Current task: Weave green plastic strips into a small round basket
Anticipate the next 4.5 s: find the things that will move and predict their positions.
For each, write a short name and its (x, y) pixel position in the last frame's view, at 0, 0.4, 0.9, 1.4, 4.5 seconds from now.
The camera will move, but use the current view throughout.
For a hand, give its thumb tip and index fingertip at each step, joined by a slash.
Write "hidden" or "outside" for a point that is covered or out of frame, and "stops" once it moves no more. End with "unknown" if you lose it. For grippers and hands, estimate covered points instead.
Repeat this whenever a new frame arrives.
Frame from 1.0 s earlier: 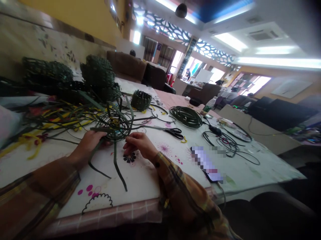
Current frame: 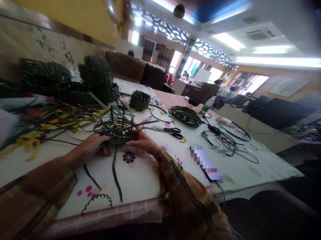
partly woven green strip basket: (117, 129) (123, 137) (125, 135) (122, 137) (126, 136)
left hand: (115, 137)/(109, 145) (118, 141)/(106, 155) (116, 140)/(104, 152) (113, 144)/(111, 148) (117, 145)/(121, 151)
right hand: (126, 145)/(127, 124) (132, 151)/(134, 128) (132, 151)/(133, 127) (133, 143)/(134, 129) (134, 148)/(134, 127)

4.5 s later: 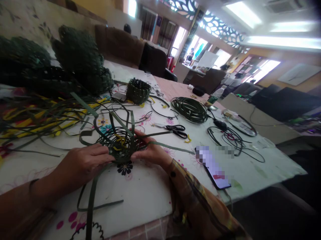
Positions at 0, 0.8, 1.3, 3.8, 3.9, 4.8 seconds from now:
partly woven green strip basket: (120, 142) (119, 142) (109, 138) (112, 142) (111, 142) (113, 146)
left hand: (107, 157)/(115, 162) (109, 159)/(114, 162) (105, 155)/(107, 157) (113, 162)/(115, 163) unknown
right hand: (129, 159)/(130, 129) (129, 156)/(130, 129) (125, 156)/(122, 147) (122, 143)/(108, 143) (120, 146)/(105, 143) (114, 166)/(108, 133)

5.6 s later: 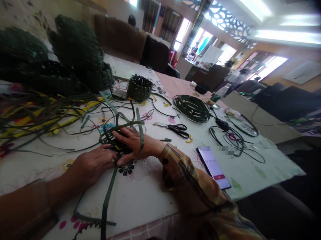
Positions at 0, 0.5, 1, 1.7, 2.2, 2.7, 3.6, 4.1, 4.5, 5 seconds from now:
partly woven green strip basket: (118, 142) (118, 141) (118, 140) (115, 134) (113, 119) (119, 133) (119, 130) (118, 133) (111, 124) (117, 129)
left hand: (112, 163)/(117, 164) (112, 162)/(115, 164) (112, 162)/(116, 163) (104, 146)/(102, 145) (90, 127)/(86, 128) (99, 136)/(103, 128) (95, 137)/(97, 133) (98, 146)/(94, 144) (102, 141)/(99, 139) (110, 148)/(112, 149)

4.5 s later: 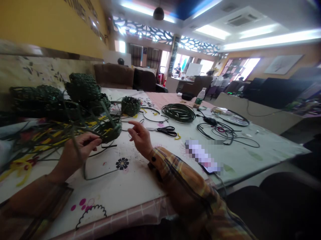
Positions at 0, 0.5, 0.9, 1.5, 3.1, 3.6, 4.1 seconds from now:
partly woven green strip basket: (107, 129) (111, 131) (105, 127) (95, 126) (109, 133) (109, 134) (109, 130)
left hand: (101, 140)/(99, 141) (106, 144)/(109, 147) (102, 141)/(101, 143) (93, 137)/(94, 139) (107, 146)/(107, 149) stops
right hand: (127, 130)/(127, 123) (120, 138)/(119, 139) (121, 137)/(119, 129) (123, 141)/(122, 144) unknown

